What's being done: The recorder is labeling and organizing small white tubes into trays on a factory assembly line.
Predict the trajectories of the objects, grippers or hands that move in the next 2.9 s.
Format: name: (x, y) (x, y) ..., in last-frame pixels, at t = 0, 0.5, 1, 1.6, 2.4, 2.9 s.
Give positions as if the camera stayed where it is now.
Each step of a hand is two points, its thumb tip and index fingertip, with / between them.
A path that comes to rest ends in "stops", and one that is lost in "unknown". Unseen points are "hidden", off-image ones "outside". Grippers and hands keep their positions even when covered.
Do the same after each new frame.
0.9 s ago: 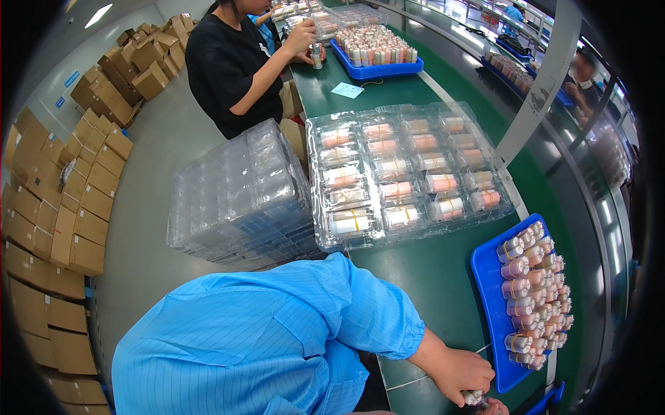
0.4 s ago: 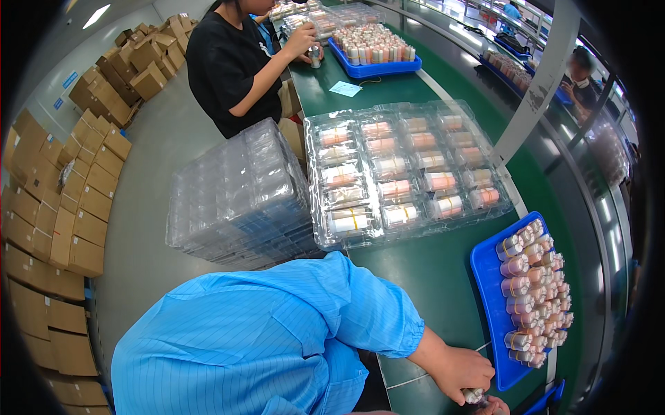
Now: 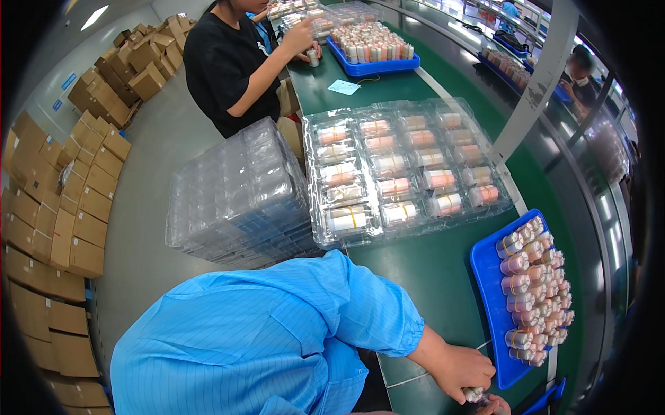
white pen-shaped tool: hidden hidden hidden (500, 410) (506, 414) outside
right hand: (504, 400)/(496, 399) (504, 399)/(495, 397) (503, 400)/(494, 397) (501, 398)/(492, 396) (506, 399)/(505, 399) outside

